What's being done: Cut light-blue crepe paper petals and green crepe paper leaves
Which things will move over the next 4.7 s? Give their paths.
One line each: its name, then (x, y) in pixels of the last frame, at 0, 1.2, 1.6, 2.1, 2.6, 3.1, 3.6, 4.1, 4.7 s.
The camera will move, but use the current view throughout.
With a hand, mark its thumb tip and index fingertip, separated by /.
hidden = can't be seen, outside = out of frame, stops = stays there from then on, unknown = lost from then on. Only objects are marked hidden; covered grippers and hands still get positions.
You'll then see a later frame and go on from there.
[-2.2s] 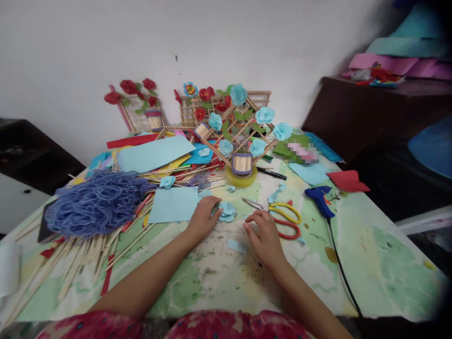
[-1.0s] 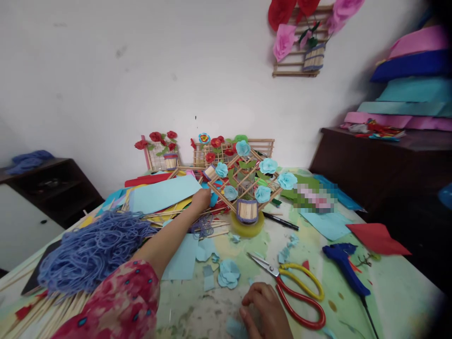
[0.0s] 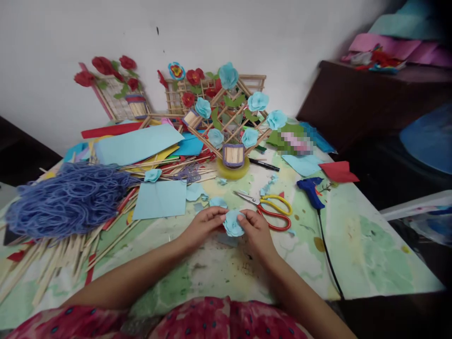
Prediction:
light-blue crepe paper flower: (234, 223) (228, 225) (193, 183) (177, 172) (225, 220) (228, 218) (226, 218) (219, 211) (225, 221)
left hand: (228, 217)/(231, 214) (229, 232)/(228, 231) (195, 186)/(192, 183) (181, 179)/(183, 176) (221, 223)/(221, 227) (222, 225)/(220, 223) (221, 221)/(221, 217) (221, 216)/(220, 209) (228, 223)/(228, 219)
right hand: (237, 215)/(234, 220) (234, 219)/(232, 221) (238, 216)/(235, 217) (234, 222)/(231, 221) (227, 229)/(228, 226) (236, 220)/(231, 224) (233, 224)/(227, 226) (227, 228)/(233, 209) (231, 229)/(229, 219)

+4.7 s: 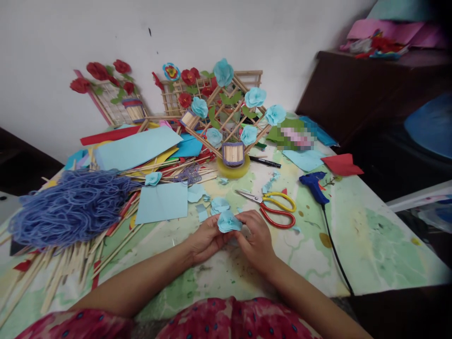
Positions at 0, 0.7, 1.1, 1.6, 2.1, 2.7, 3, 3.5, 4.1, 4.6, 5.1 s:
light-blue crepe paper flower: (228, 222) (225, 221) (231, 227) (235, 139) (236, 136) (231, 136) stops
left hand: (232, 224)/(231, 219) (232, 221)/(235, 216) (233, 225)/(236, 225) (229, 227)/(234, 229) (228, 227)/(233, 229) (229, 228)/(233, 230) (229, 229)/(233, 230) (225, 221)/(232, 227) (218, 217)/(225, 221) (208, 237)/(213, 237) (206, 239)/(217, 234)
right hand: (235, 229)/(232, 220) (225, 238)/(233, 209) (238, 216)/(240, 224) (239, 130)/(242, 135) (239, 124)/(243, 119) (236, 130)/(236, 130) (237, 131)/(238, 130) (207, 185)/(209, 186) (211, 236)/(216, 245) (184, 259)/(196, 234) (186, 286)/(196, 238)

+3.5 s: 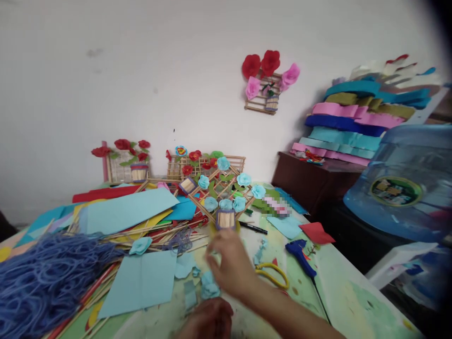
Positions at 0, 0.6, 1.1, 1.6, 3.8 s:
left hand: (221, 301)/(228, 311) (214, 295)/(220, 302) (207, 323)/(209, 326) (205, 325)/(214, 320) unknown
right hand: (208, 253)/(209, 254) (211, 320)/outside outside/(181, 328) outside/(189, 330) unknown

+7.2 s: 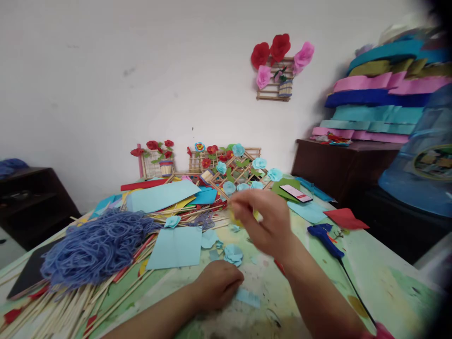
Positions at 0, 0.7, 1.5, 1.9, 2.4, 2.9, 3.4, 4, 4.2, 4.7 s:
light-blue crepe paper flower: (243, 187) (241, 187) (193, 221) (178, 222) (185, 218) stops
small light-blue crepe paper strip: (248, 298) (248, 298) (248, 298) (248, 298) (248, 298) (248, 298) (248, 298) (241, 292) (241, 292) hidden
right hand: (238, 203)/(232, 204) (241, 187)/(243, 183) (194, 218)/(198, 218) (180, 222)/(183, 219) (199, 222)/(198, 216) (241, 261)/(239, 262) (245, 293)/(249, 288) (249, 299)/(246, 291) (249, 294)/(245, 287) (243, 267)/(240, 266)

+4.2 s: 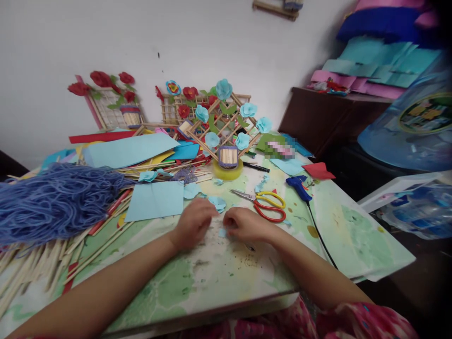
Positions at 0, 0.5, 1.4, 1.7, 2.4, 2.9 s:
bunch of light-blue crepe paper petals: (218, 203) (215, 204) (188, 194) (178, 197) (180, 193) (180, 193)
left hand: (212, 216)/(219, 216) (232, 255)/(229, 256) (231, 246)/(227, 250) (229, 244)/(225, 247) (223, 248)/(226, 248) (225, 241)/(228, 242)
right hand: (231, 233)/(227, 229) (225, 213)/(223, 213) (185, 190)/(187, 183) (174, 185)/(177, 184) (215, 189)/(215, 185) (242, 184)/(242, 183)

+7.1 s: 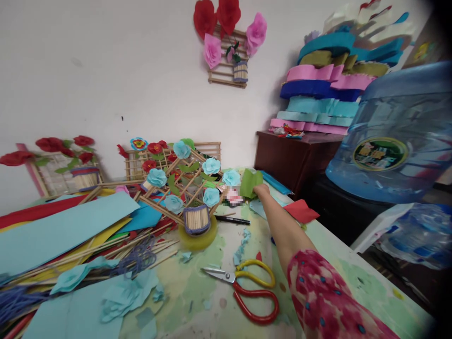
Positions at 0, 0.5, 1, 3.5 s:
green crepe paper sheet: (250, 183) (286, 163) outside outside
right hand: (253, 183)/(256, 180) (279, 171)/(279, 167) unknown

